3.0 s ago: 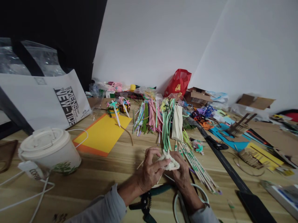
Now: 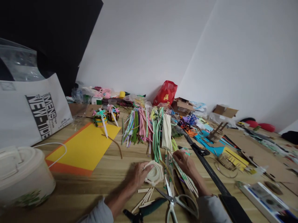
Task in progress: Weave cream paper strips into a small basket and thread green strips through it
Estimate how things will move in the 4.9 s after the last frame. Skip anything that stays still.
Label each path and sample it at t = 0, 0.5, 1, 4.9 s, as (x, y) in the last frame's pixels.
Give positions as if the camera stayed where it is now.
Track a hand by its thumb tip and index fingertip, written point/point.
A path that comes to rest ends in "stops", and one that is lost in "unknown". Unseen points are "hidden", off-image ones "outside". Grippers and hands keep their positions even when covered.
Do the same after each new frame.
right hand: (174, 155)/(173, 159) (178, 142)/(178, 144) (174, 134)/(176, 132) unknown

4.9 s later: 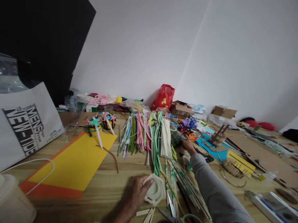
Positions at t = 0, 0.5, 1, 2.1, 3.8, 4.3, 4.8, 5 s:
bundle of dark green strips: hidden hidden (178, 139) (177, 139) hidden (182, 157) (177, 159) (176, 157)

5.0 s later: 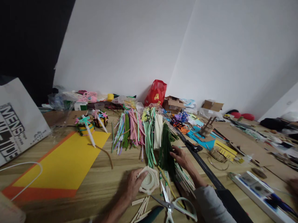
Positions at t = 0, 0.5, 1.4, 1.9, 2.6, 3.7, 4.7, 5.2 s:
bundle of dark green strips: (168, 150) (162, 146) (172, 125) (156, 122) (152, 131) (151, 133) stops
right hand: (171, 152)/(169, 149) (161, 154)/(158, 147) (174, 138)/(173, 127) (159, 133)/(157, 124) (155, 138)/(155, 140) (152, 144)/(149, 146) (152, 151)/(151, 154) (155, 151)/(156, 150)

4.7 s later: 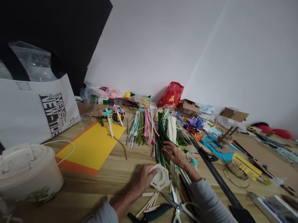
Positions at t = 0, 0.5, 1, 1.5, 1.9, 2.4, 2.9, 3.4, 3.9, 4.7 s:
small cream woven basket: (159, 177) (160, 176) (160, 173) (169, 166) (172, 157) (170, 151) (168, 150) (170, 147) (163, 172) (158, 182)
bundle of dark green strips: (163, 133) (164, 133) (164, 132) (165, 132) (167, 128) (164, 127) (163, 127) (163, 126) (168, 134) (168, 134)
pair of dark green strips: hidden hidden hidden hidden (174, 131) (172, 136) (170, 142) (198, 140) (182, 156) (182, 161)
left hand: (159, 170)/(156, 178) (160, 169)/(157, 176) (160, 165)/(158, 172) (167, 159)/(164, 165) (172, 153)/(172, 154) (170, 149)/(169, 147) (169, 148)/(169, 150) (172, 145)/(171, 145) (165, 165)/(168, 169) (162, 176)/(163, 180)
right hand: (164, 150)/(162, 153) (166, 151)/(167, 150) (169, 144)/(170, 146) (172, 140)/(171, 144) (174, 140)/(173, 143) unknown

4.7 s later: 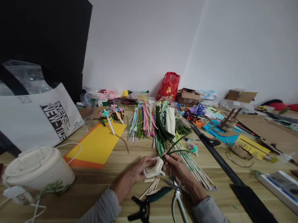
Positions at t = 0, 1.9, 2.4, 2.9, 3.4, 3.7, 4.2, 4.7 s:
small cream woven basket: (154, 168) (153, 165) (155, 174) stops
pair of dark green strips: (177, 147) (188, 148) (183, 149) (181, 143) (171, 141) (173, 142) (180, 144) (179, 143)
left hand: (158, 163)/(161, 167) (156, 160)/(157, 162) (159, 164)/(160, 162) (160, 152)/(161, 156) (159, 153)/(158, 158) (160, 154)/(160, 158) (162, 156)/(161, 156) (162, 157)/(161, 156)
right hand: (166, 157)/(165, 161) (170, 154)/(167, 154) (166, 155)/(164, 156) (163, 150)/(159, 150) (162, 150)/(160, 148) (164, 150)/(161, 148) (165, 152)/(162, 150) (166, 152)/(163, 149)

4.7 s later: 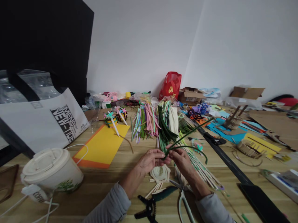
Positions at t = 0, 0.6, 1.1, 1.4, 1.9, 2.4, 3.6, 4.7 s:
pair of dark green strips: (183, 142) (186, 144) (187, 144) (186, 143) (179, 148) (179, 148) (173, 151) (171, 152)
left hand: (166, 156)/(165, 155) (166, 155)/(163, 156) (164, 154)/(161, 156) (163, 158)/(161, 159) (168, 160)/(165, 159) (163, 159)/(167, 159) (170, 156)/(168, 160) (171, 159)/(169, 164)
right hand: (169, 151)/(167, 149) (169, 151)/(167, 148) (178, 145)/(176, 145) (178, 146)/(176, 148) (167, 153)/(169, 161) (166, 153)/(174, 163) (167, 154)/(167, 158) (168, 155)/(169, 159)

